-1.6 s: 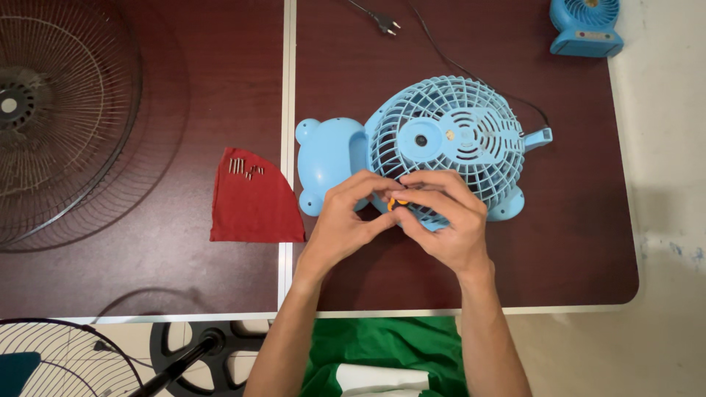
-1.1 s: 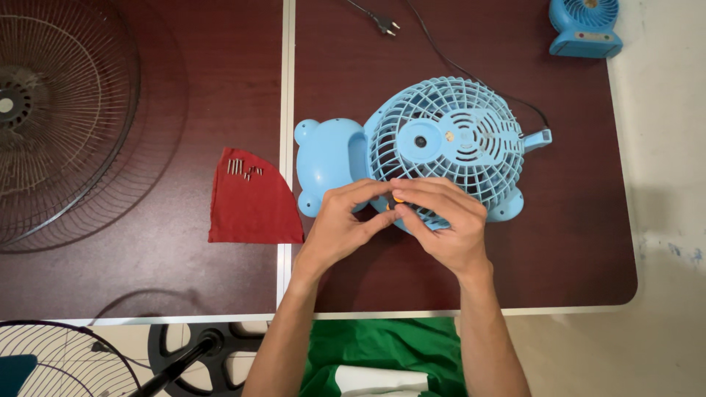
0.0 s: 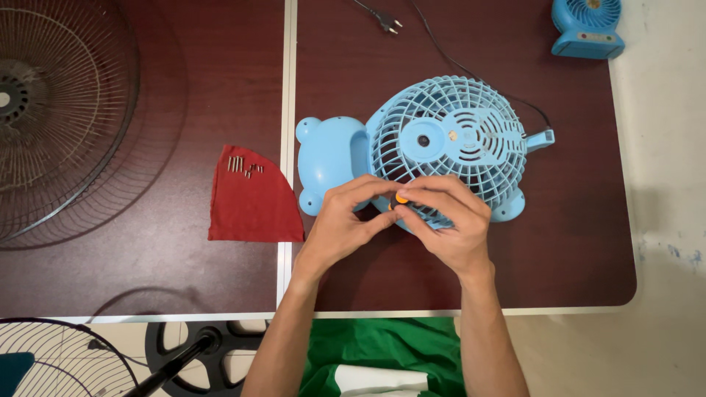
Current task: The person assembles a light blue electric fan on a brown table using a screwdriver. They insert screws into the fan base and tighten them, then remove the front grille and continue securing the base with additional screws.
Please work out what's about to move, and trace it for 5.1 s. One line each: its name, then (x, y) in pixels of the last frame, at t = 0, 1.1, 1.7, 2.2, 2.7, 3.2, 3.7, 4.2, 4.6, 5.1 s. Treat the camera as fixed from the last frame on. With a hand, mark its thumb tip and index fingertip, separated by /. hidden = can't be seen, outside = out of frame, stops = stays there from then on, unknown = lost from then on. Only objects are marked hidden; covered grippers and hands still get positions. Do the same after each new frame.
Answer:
orange and black screwdriver: (398, 201) (398, 199) (397, 203) (399, 198) (399, 197) (399, 197) (399, 197) (401, 203) (414, 203) (418, 202)
small metal screw: hidden hidden hidden hidden hidden hidden hidden hidden (393, 217) (349, 213)
left hand: (401, 216)/(403, 186) (401, 216)/(404, 187) (400, 217)/(399, 187) (400, 214)/(398, 180) (400, 213)/(399, 180) (400, 212)/(399, 180) (390, 217)/(392, 183) (389, 225)/(382, 202) (392, 223)/(391, 211) (345, 220)/(348, 207)
right hand: (399, 205)/(405, 190) (396, 207)/(404, 195) (402, 204)/(405, 191) (406, 199)/(408, 192) (406, 200)/(407, 193) (405, 199)/(409, 193) (407, 200)/(411, 193) (414, 203)/(421, 194) (429, 206)/(440, 197) (439, 205)/(450, 197)

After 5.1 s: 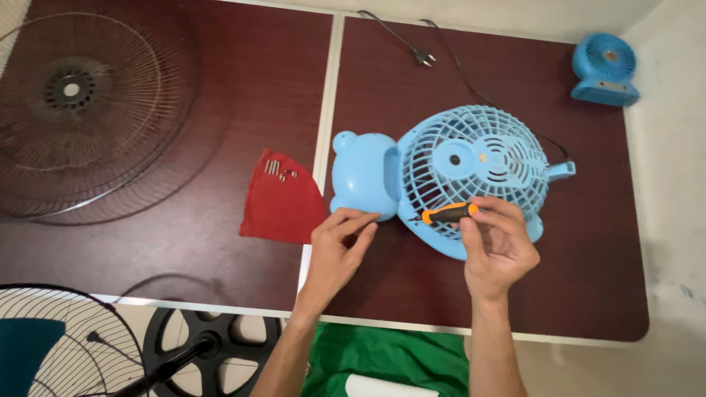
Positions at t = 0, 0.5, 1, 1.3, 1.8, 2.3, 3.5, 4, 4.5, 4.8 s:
orange and black screwdriver: (446, 214) (407, 206) (394, 202) (395, 199) (400, 198) (428, 212) (546, 234) (543, 222) (493, 248) (467, 241)
light blue bear-shaped electric fan: (455, 178) (455, 178) (455, 178) (455, 178) (455, 178) (455, 178) (456, 172) (451, 169) (430, 162) (430, 157)
small metal screw: (377, 218) (287, 193) (282, 179) hidden hidden hidden hidden hidden hidden hidden
left hand: (373, 225)/(377, 213) (286, 199)/(283, 187) (282, 183)/(278, 174) (286, 182)/(283, 173) (288, 184)/(285, 173) (296, 191)/(293, 183) (449, 240)/(431, 240) (432, 234)/(417, 227) (383, 212)/(376, 205) (410, 241)/(406, 229)
right hand: (465, 218)/(476, 211) (421, 211)/(432, 203) (405, 206)/(421, 196) (407, 201)/(424, 190) (411, 203)/(428, 190) (446, 218)/(466, 205) (561, 236)/(580, 220) (569, 223)/(576, 205) (509, 248)/(522, 233) (466, 244)/(491, 228)

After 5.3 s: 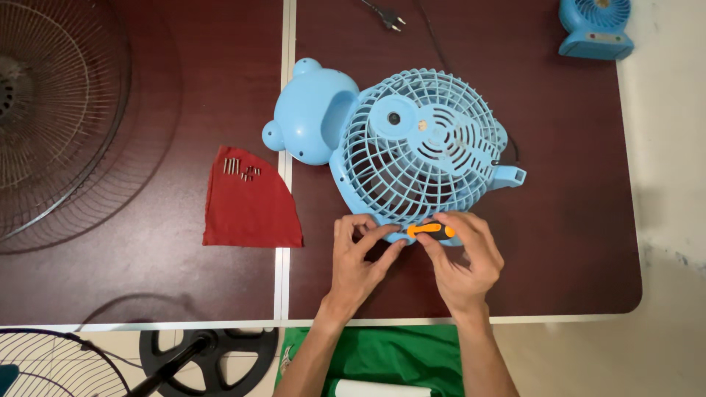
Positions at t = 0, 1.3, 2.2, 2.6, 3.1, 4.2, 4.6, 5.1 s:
orange and black screwdriver: (427, 229) (413, 225) stops
left hand: (403, 246)/(396, 228) (399, 243)/(395, 226) (395, 235)/(394, 225) (406, 241)/(404, 214) (405, 236)/(408, 207) (404, 236)/(411, 197) (408, 241)/(412, 199) (405, 242)/(405, 210)
right hand: (417, 232)/(442, 213) (398, 229)/(428, 223) (414, 226)/(428, 219) (410, 230)/(420, 220) (417, 227)/(416, 212) (416, 225)/(414, 214) stops

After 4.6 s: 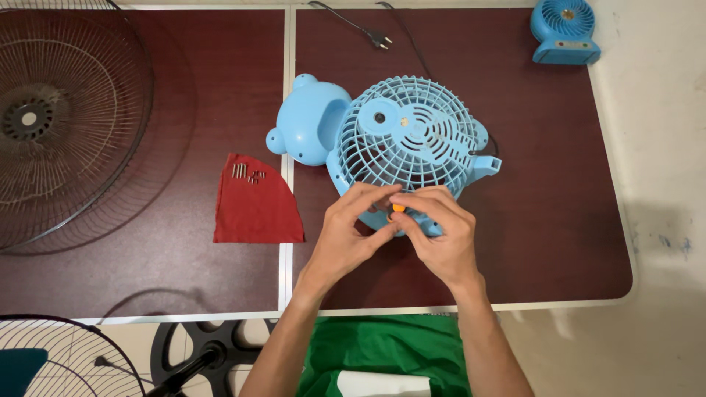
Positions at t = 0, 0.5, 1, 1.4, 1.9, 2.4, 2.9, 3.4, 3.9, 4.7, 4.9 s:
left hand: (398, 227)/(399, 186) (395, 227)/(394, 197) (390, 226)/(391, 193) (395, 227)/(393, 196) (396, 225)/(395, 199) (399, 231)/(395, 204) (397, 229)/(397, 196) (394, 222)/(396, 193) (392, 220)/(393, 195) (399, 230)/(397, 194) (399, 225)/(397, 199)

